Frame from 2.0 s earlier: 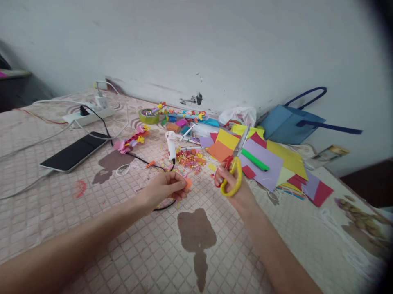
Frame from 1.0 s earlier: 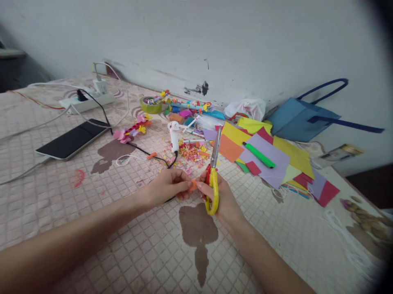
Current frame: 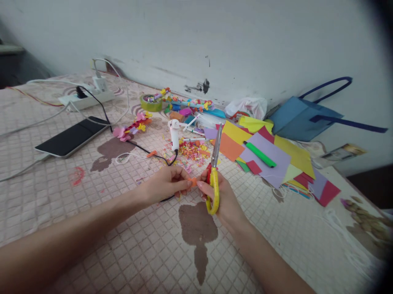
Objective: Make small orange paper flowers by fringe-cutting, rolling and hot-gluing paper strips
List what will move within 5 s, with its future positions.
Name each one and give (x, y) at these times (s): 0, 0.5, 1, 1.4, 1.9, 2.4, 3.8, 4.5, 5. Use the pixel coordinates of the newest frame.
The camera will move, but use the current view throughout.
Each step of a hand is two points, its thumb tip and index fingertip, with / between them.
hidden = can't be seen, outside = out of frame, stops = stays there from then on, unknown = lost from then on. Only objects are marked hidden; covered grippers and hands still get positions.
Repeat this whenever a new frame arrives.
scissors with yellow and red handles: (214, 167) (211, 169) (212, 168) (213, 168) (214, 169) (215, 168) (197, 186) stops
small orange paper piece: (193, 184) (192, 183) (192, 186) (192, 184) (191, 182) (193, 181) (177, 149) stops
left hand: (196, 183)/(189, 186) (194, 180)/(189, 184) (196, 183)/(190, 187) (193, 172)/(193, 187) (193, 179)/(189, 177) (198, 182)/(191, 187) (177, 151)/(175, 157) stops
right hand: (196, 181)/(203, 179) (195, 183)/(202, 179) (195, 183)/(201, 180) (196, 182)/(202, 179) (196, 181)/(202, 181) (196, 181)/(202, 179) (188, 194)/(194, 204) (187, 194)/(196, 204) (188, 196)/(199, 203)

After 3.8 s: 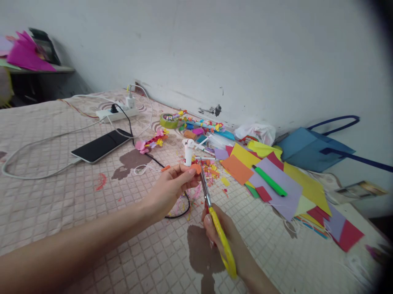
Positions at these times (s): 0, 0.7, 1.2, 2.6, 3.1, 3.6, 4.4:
right hand: (202, 215)/(205, 226) (201, 214)/(207, 226) (201, 217)/(210, 225) (205, 216)/(215, 226) (207, 217)/(216, 227) (206, 218)/(216, 226) (209, 221)/(218, 226)

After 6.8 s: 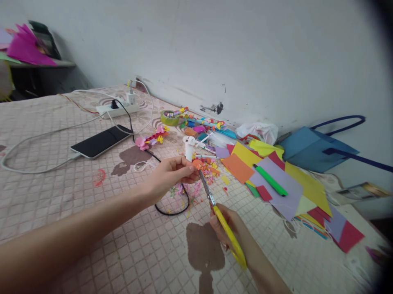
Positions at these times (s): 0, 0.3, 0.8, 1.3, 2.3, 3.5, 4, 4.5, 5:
small orange paper piece: (197, 164) (197, 164) (198, 166) (197, 168) (198, 170) stops

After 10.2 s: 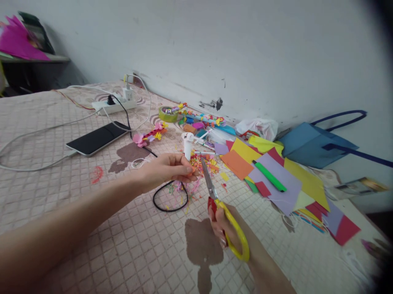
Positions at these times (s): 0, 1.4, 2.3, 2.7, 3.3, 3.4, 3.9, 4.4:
scissors with yellow and red handles: (216, 200) (227, 189) stops
small orange paper piece: (194, 171) (206, 199) (205, 200) (204, 201) (204, 204) stops
left hand: (196, 170)/(190, 172) (208, 196)/(203, 202) (208, 196)/(202, 202) (202, 185)/(191, 196) (206, 201)/(198, 208) (206, 199)/(198, 206) (208, 202)/(199, 208) (209, 203)/(200, 207)
right hand: (214, 206)/(213, 222) (207, 201)/(214, 202) stops

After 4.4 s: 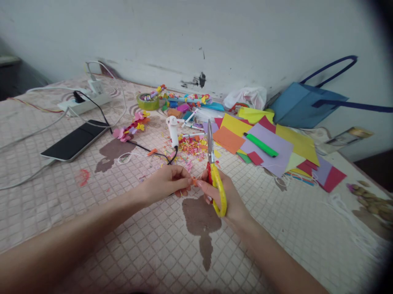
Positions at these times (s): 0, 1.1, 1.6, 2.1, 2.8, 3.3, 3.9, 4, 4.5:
scissors with yellow and red handles: (212, 164) (213, 167) (199, 180) stops
small orange paper piece: (195, 183) (190, 166) (178, 147) stops
left hand: (198, 181)/(190, 187) (191, 165)/(187, 172) (176, 150)/(175, 155) stops
right hand: (195, 180)/(203, 180) (205, 173)/(205, 185) (192, 187)/(198, 200) (188, 192)/(197, 199) (189, 192)/(198, 198) (189, 191)/(200, 199) stops

